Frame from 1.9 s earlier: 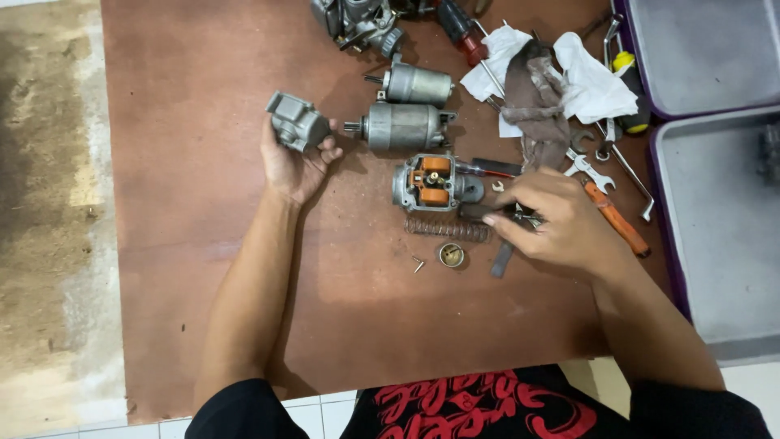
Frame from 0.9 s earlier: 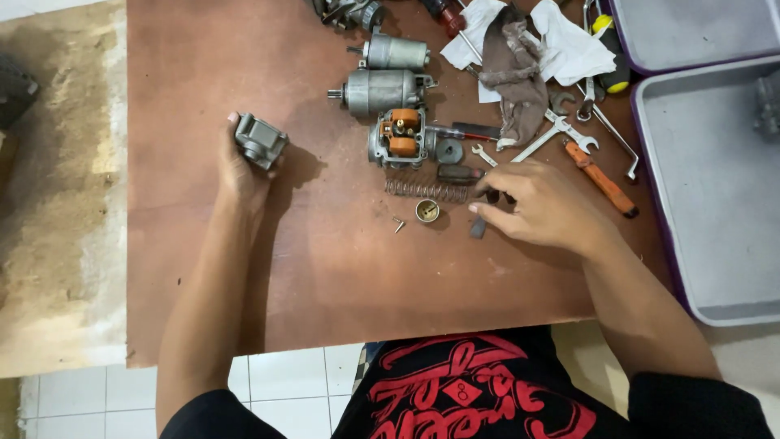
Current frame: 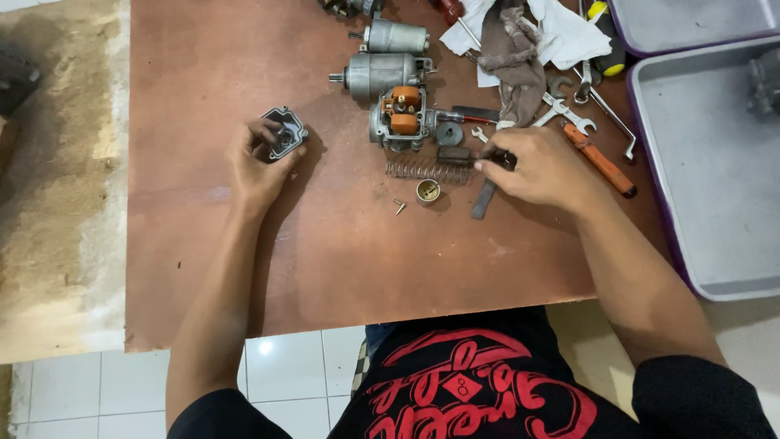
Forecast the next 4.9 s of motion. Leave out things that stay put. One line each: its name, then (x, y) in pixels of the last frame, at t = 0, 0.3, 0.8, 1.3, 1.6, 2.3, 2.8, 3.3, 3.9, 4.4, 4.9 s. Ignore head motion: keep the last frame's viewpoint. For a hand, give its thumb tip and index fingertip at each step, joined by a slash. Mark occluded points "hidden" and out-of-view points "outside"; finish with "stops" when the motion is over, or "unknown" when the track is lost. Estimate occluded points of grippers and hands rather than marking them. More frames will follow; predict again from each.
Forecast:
grey metal float bowl: (282, 133) (284, 138) (297, 146) stops
left hand: (307, 148)/(273, 141) (308, 166)/(283, 128) (318, 175)/(276, 111) (303, 161)/(259, 107) (289, 159)/(254, 108) (271, 154)/(256, 113) (267, 153)/(257, 115) (255, 152)/(245, 113) (237, 146)/(231, 112) (218, 149)/(211, 116) (316, 125)/(308, 91)
right hand: (484, 165)/(493, 163) (486, 157)/(490, 155) (478, 153)/(483, 146) (451, 193)/(448, 172) (412, 206)/(407, 199) (405, 216)/(410, 218) (399, 217)/(406, 220) (404, 208)/(405, 208) (444, 161)/(441, 154) (490, 120)/(485, 104) (501, 125)/(494, 116)

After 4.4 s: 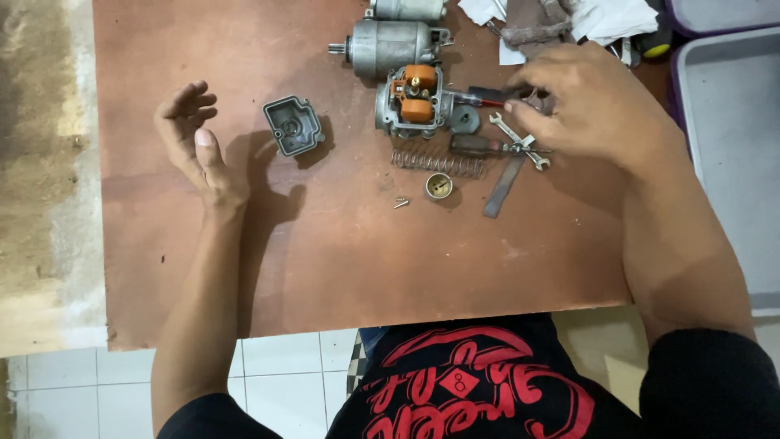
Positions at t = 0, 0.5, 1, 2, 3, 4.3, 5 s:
small clear and red screwdriver: (473, 99) (473, 99) (473, 99) (479, 109) outside outside outside
open carburetor body: (411, 100) (411, 100) (411, 100) (411, 100) (422, 101) (423, 108) (424, 112)
left hand: (205, 129)/(195, 87) (319, 104)/(310, 63) (384, 71)/(390, 34) (391, 68)/(412, 63) (401, 100)/(416, 99) (398, 123)/(417, 100) (398, 118)/(417, 103)
right hand: (520, 104)/(515, 84) (531, 109)/(523, 97) (529, 147)/(522, 144) (492, 141)/(501, 129) (485, 77)/outside (448, 96)/(461, 40) (461, 88)/(465, 47)

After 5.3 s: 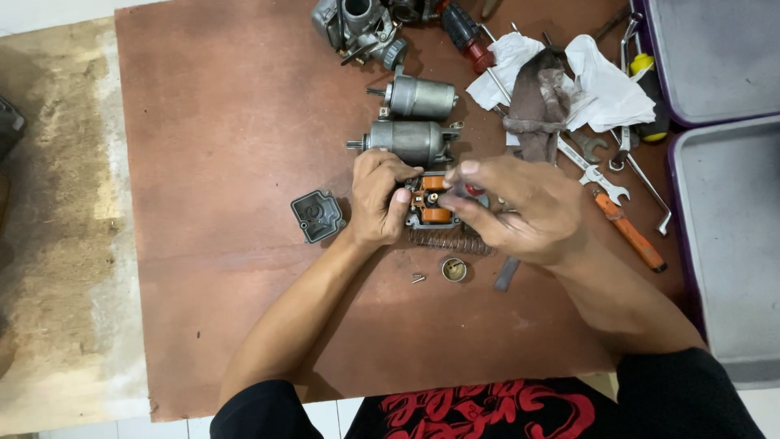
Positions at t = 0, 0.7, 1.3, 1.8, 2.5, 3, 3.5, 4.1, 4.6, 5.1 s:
small clear and red screwdriver: (463, 189) (439, 192) (418, 194) (460, 176) (470, 183) (466, 178) (465, 180) (470, 173) (466, 191) hidden
left hand: (406, 192)/(421, 169) (405, 188)/(418, 170) (400, 181)/(417, 170) (404, 185)/(414, 175) (404, 183)/(414, 173) (402, 182)/(413, 174) (401, 182)/(413, 172) stops
right hand: (456, 195)/(462, 171) (445, 186)/(429, 197) (460, 173)/(441, 185) (439, 199)/(468, 161) (453, 200)/(458, 167) (466, 189)/(450, 157) (455, 199)/(443, 155) (461, 178)/(448, 135) (441, 197)/(444, 170) (453, 202)/(451, 182)

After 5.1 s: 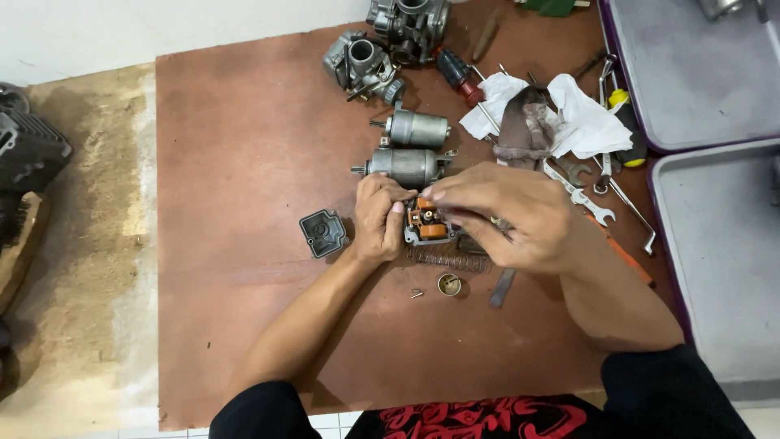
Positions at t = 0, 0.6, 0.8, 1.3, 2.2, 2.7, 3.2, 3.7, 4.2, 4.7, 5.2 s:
thin metal needle: hidden hidden hidden hidden (444, 262) (444, 262) (444, 261) (446, 265) (441, 219) (433, 160) (417, 167)
left hand: (402, 206)/(413, 198) (401, 205)/(412, 198) (401, 204)/(412, 197) (400, 200)/(415, 191) (401, 202)/(419, 189) (402, 201)/(419, 187) (405, 198)/(422, 185) (404, 200)/(422, 187) (401, 204)/(421, 190) stops
right hand: (447, 221)/(443, 202) (445, 205)/(443, 184) (442, 211)/(440, 195) (451, 194)/(438, 190) (490, 186)/(489, 174) (489, 268)/(498, 249) (471, 264)/(479, 266) (474, 261)/(477, 262) (511, 214)/(498, 199) (437, 170)/(433, 137) (420, 167)/(421, 152)

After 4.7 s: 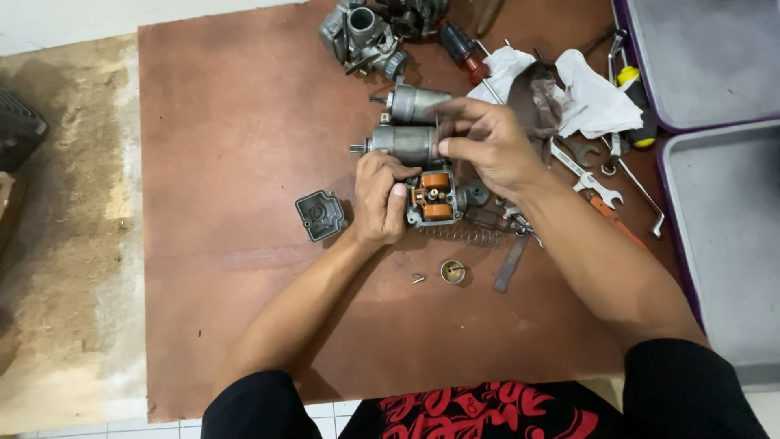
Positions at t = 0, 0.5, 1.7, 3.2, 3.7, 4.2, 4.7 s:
open carburetor body: (431, 200) (430, 199) (434, 199) (423, 194) (431, 194) (430, 190) (440, 168)
thin metal needle: (436, 137) (419, 145) (417, 161) hidden hidden hidden hidden
right hand: (438, 149)/(434, 114) (421, 146)/(421, 130) (420, 154)/(416, 153) (425, 209)/(419, 207) (419, 229)/(416, 216) (399, 246)/(395, 243) (325, 215)/(344, 202)

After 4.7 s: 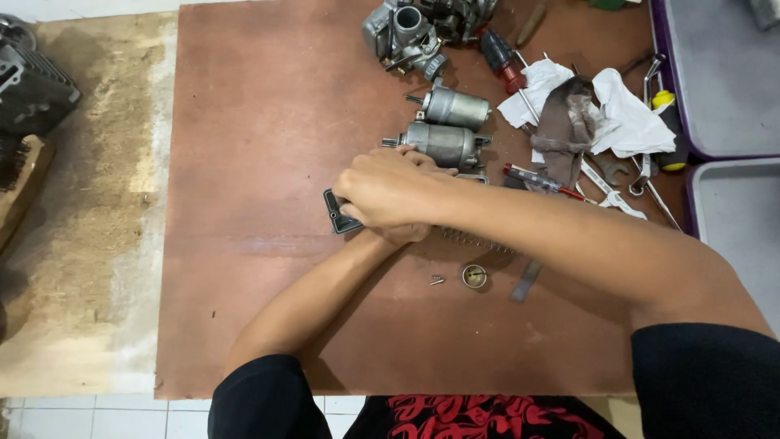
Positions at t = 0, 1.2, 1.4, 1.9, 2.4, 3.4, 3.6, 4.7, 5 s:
orange carburetor float: (469, 189) (469, 189) (467, 193) (465, 201) (435, 198) (349, 209) (348, 203) stops
open carburetor body: (469, 179) (470, 180) (458, 219) (458, 205) (460, 203) (469, 188) (470, 187) (457, 199) (456, 199)
left hand: (431, 181)/(448, 168) (434, 178)/(448, 165) (435, 177)/(449, 164) (432, 183)/(452, 173) (455, 197)/(450, 181) (432, 186)/(460, 174) (423, 175)/(446, 163) (430, 177)/(448, 170) (429, 179)/(447, 169)
right hand: (347, 214)/(366, 203) (345, 186)/(369, 179) (361, 187)/(380, 182) (474, 221)/(490, 179) (444, 230)/(455, 164) (380, 172)/(395, 146) (387, 165)/(412, 139) (489, 169)/(486, 161) (513, 188)/(501, 182)

